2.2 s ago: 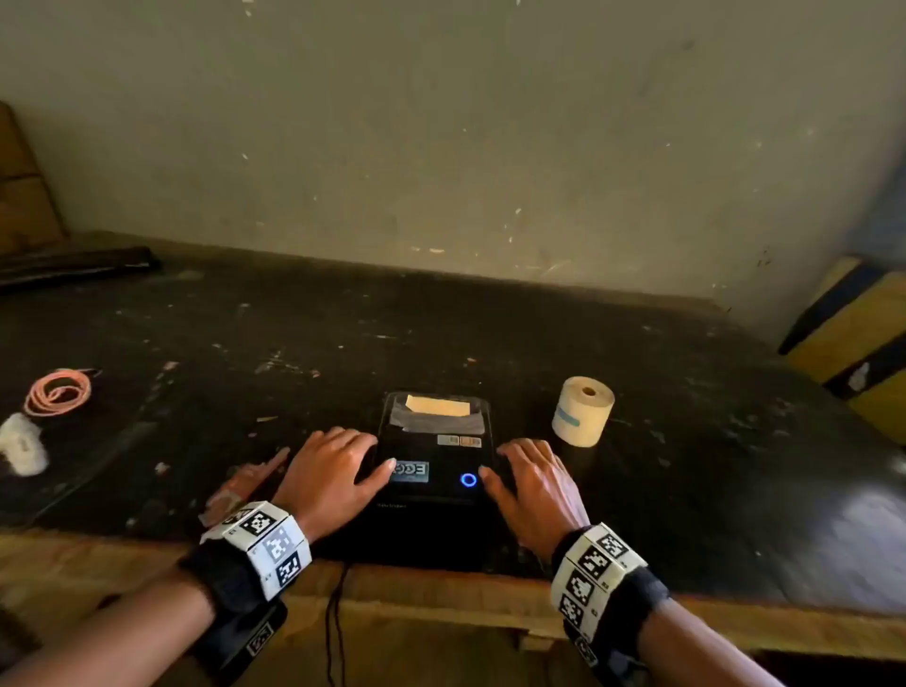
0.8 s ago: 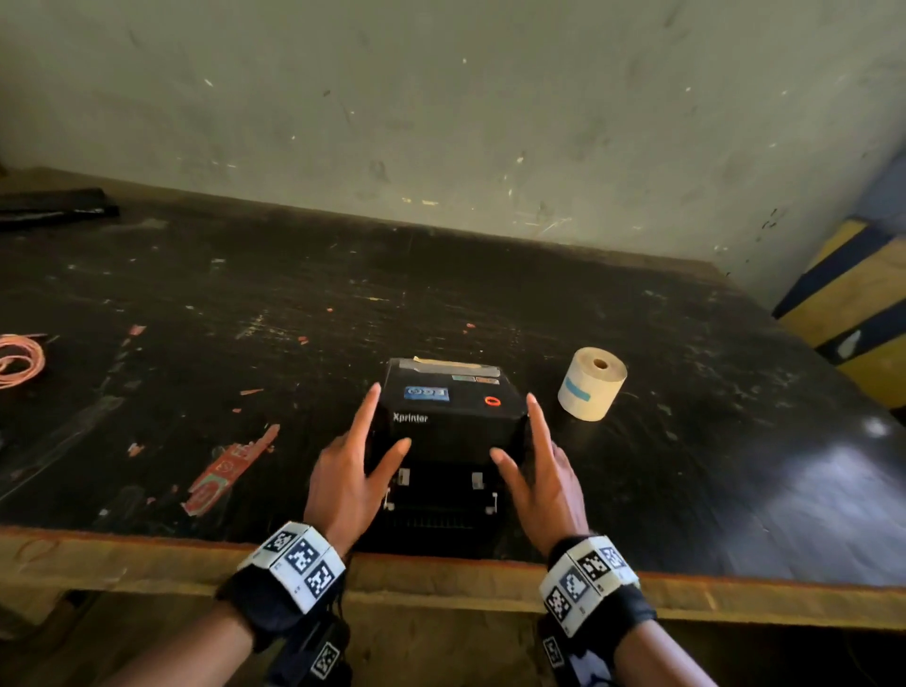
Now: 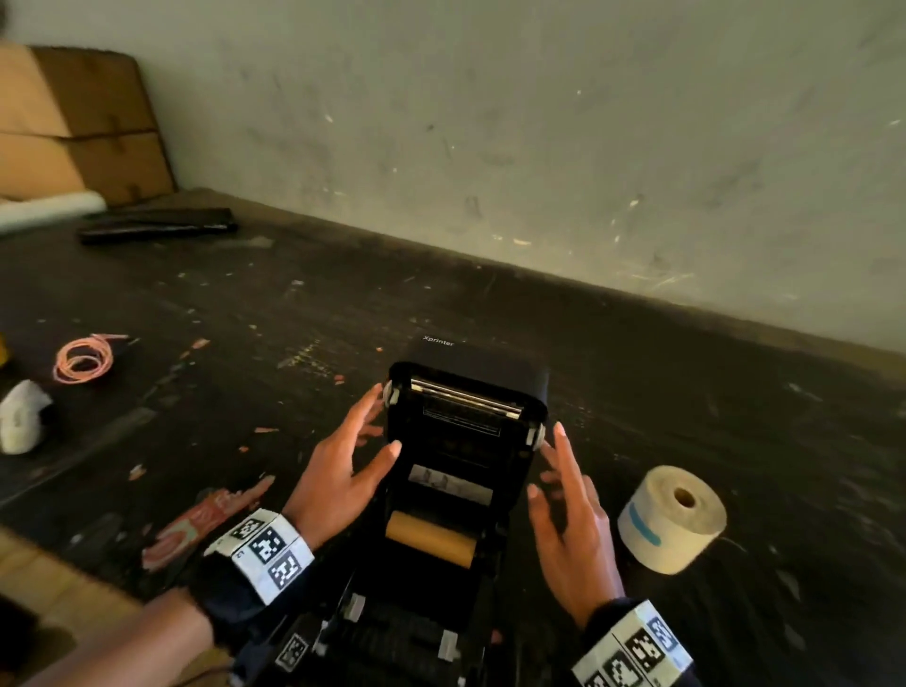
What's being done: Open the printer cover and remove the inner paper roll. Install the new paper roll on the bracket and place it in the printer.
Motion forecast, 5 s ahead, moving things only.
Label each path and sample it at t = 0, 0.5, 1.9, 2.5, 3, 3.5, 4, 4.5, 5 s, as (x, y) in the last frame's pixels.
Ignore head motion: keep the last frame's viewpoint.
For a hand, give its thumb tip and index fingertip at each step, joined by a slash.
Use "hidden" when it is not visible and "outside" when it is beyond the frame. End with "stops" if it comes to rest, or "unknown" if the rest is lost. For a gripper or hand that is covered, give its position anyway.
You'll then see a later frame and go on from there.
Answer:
empty brown cardboard core: (430, 540) (425, 538) (799, 604) (725, 637) (680, 630) (658, 666) stops
white paper roll: (671, 518) (671, 518) (671, 518) (671, 518) (671, 518) (671, 518) (665, 515) (687, 526) (728, 593)
black roll spindle: hidden hidden (764, 592) (706, 632) (734, 657) outside stops
black spindle guide plate: hidden (381, 519) (690, 537) (589, 596) hidden hidden hidden hidden hidden
blue tape strip: (643, 524) (643, 524) (643, 524) (643, 524) (643, 524) (643, 524) (648, 529) (674, 530) (748, 588)
left hand: (402, 444)/(383, 382) (387, 543)/(396, 497) (705, 565)/(684, 514) (607, 591)/(595, 573) (679, 625)/(672, 594) (661, 676)/(643, 640) (647, 511)/(623, 506) (685, 510)/(676, 495) (753, 607)/(754, 552)
right hand: (526, 494)/(558, 426) (461, 581)/(478, 501) (835, 649)/(820, 590) (769, 672)/(745, 620) outside/(807, 682) outside (701, 559)/(691, 483) (717, 531)/(719, 479) (801, 622)/(805, 573)

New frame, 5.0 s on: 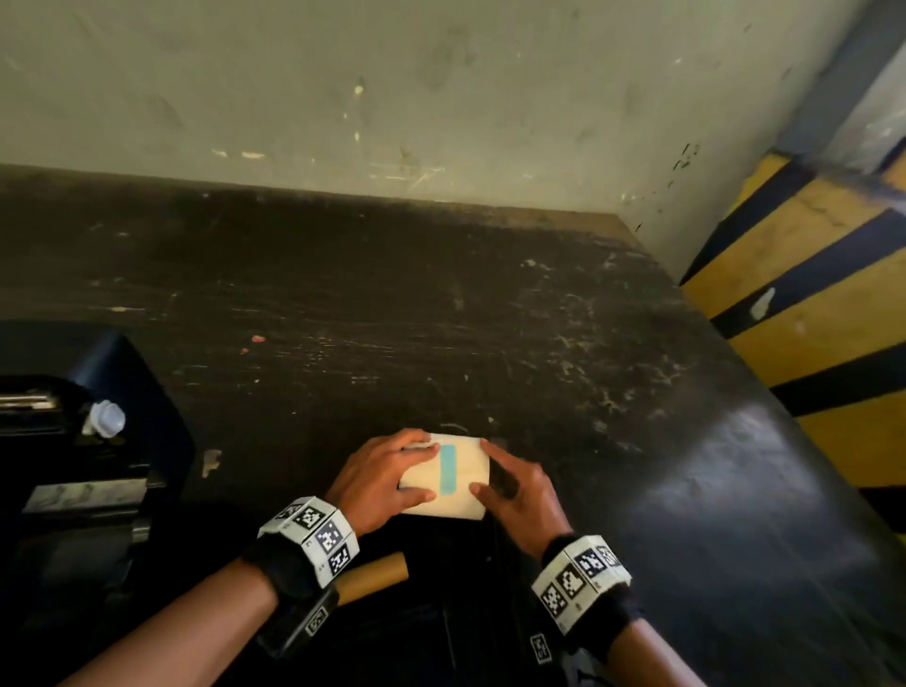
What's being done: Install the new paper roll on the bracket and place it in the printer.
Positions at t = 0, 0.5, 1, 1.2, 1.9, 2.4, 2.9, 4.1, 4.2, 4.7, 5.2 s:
white paper roll: (444, 476) (437, 484) (435, 461) (437, 466) (435, 474) (439, 478) (431, 477) (445, 465) (446, 468) (442, 472) (396, 468)
black roll spindle: (394, 622) (394, 622) (394, 622) (394, 622) (394, 622) (463, 597) (525, 527) hidden hidden hidden hidden
blue tape strip: (447, 469) (445, 492) (490, 537) (513, 616) (512, 616) (511, 616) (511, 616) (511, 616) (511, 616) (511, 616) hidden
left hand: (436, 490)/(441, 438) (432, 515)/(436, 465) (437, 477)/(430, 432) (435, 484)/(430, 437) (427, 499)/(432, 450) (411, 500)/(431, 458) (394, 513)/(417, 469) (431, 483)/(438, 430) (430, 489)/(437, 437) (416, 504)/(424, 448) (278, 578)/(264, 542)
right hand: (473, 487)/(481, 440) (447, 469)/(442, 462) (489, 522)/(484, 521) (504, 590)/(502, 596) (452, 606)/(458, 571) (519, 601)/(524, 593) (566, 549)/(586, 560) (484, 447)/(478, 433) (468, 453)/(480, 420) (460, 467)/(471, 430) (410, 464)/(423, 426)

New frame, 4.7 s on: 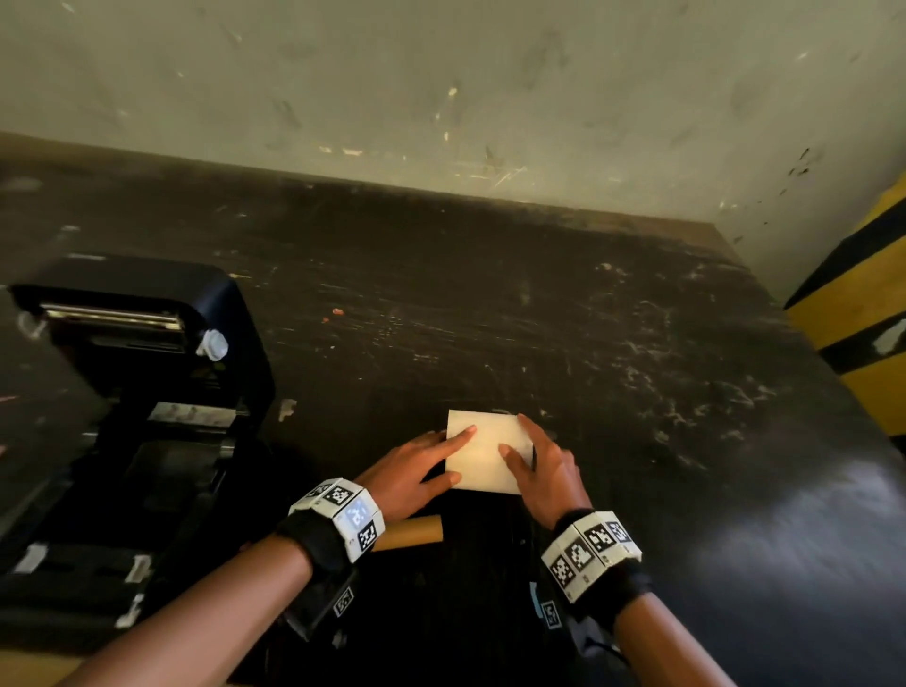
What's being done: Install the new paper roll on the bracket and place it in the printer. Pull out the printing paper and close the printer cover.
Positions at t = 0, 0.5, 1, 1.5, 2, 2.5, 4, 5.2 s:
white paper roll: (488, 452) (443, 443) (444, 441) (443, 436) (442, 431) (438, 434) (56, 445) (102, 476)
black spindle guide plate: hidden hidden (341, 487) (381, 418) (399, 426) (395, 426) hidden hidden
left hand: (459, 471)/(473, 421) (330, 514)/(323, 482) (341, 513)/(324, 485) (376, 429)/(372, 446) (393, 420)/(408, 397) (418, 426)/(419, 395) (5, 476)/(15, 406) (46, 509)/(67, 459)
right hand: (505, 445)/(521, 413) (458, 434)/(475, 403) (460, 435)/(477, 401) (456, 425)/(475, 400) (453, 418)/(477, 398) (451, 427)/(474, 402) (80, 450)/(133, 396) (135, 519)/(152, 464)

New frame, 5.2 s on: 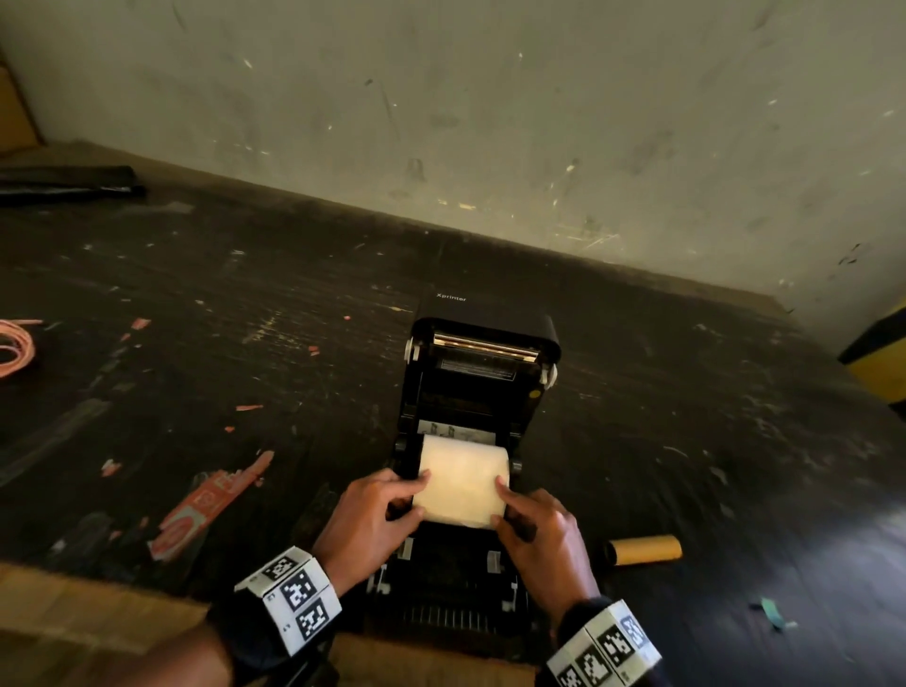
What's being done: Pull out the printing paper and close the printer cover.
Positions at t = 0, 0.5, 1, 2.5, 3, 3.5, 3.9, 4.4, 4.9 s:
left hand: (428, 506)/(431, 464) (421, 510)/(428, 470) (421, 515)/(433, 486) (423, 518)/(417, 512) (427, 522)/(419, 515) (431, 516)/(420, 506) (425, 522)/(412, 507) (417, 515)/(407, 506) (421, 516)/(415, 502)
right hand: (493, 519)/(496, 473) (495, 534)/(497, 483) (495, 536)/(496, 490) (495, 537)/(503, 536) (496, 534)/(504, 533) (497, 529)/(504, 529) (489, 516)/(500, 517) (488, 528)/(497, 527) (486, 537)/(493, 535)

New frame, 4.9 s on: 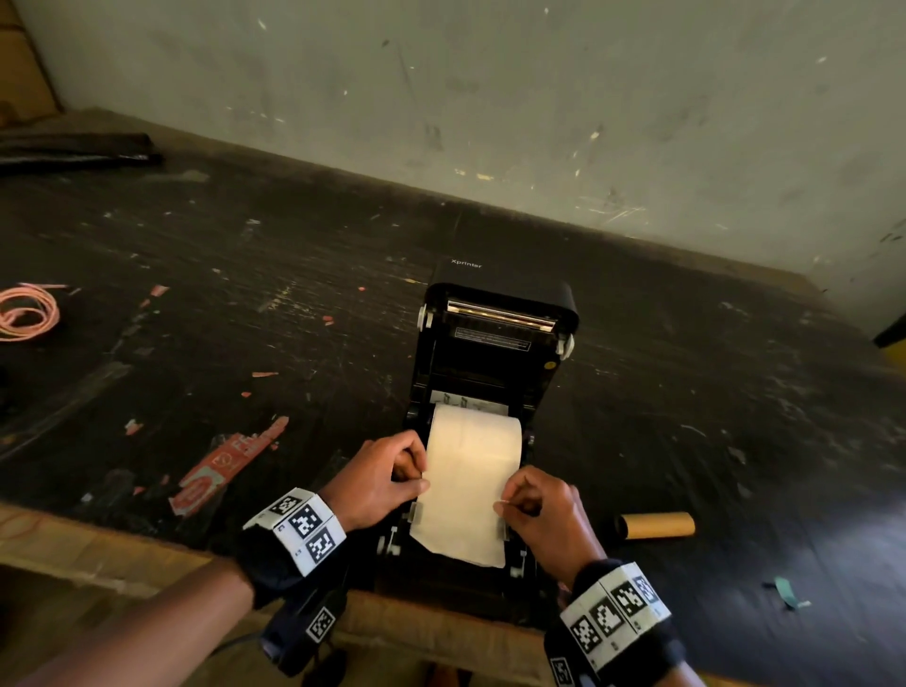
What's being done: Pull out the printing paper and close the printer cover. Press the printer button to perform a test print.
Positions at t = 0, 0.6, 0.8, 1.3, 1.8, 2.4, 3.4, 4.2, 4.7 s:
black printer cover: (497, 317) (497, 317) (497, 317) (497, 317) (497, 317) (499, 314) (492, 378) (475, 479) (476, 480)
white paper roll: (473, 455) (472, 458) (475, 460) (483, 476) (484, 495) (483, 443) (483, 443) hidden hidden
left hand: (431, 483)/(425, 469) (446, 569)/(452, 535) (445, 550)/(444, 543) (433, 630)/(431, 629) outside (464, 300)/(449, 240) (477, 365)/(463, 302) (441, 583)/(429, 457) (439, 583)/(426, 458)
right hand: (495, 505)/(503, 504) (483, 564)/(474, 551) (485, 564)/(477, 563) (488, 653)/(484, 654) outside (570, 335)/(593, 281) (541, 371)/(537, 345) (491, 586)/(524, 477) (492, 588)/(525, 477)

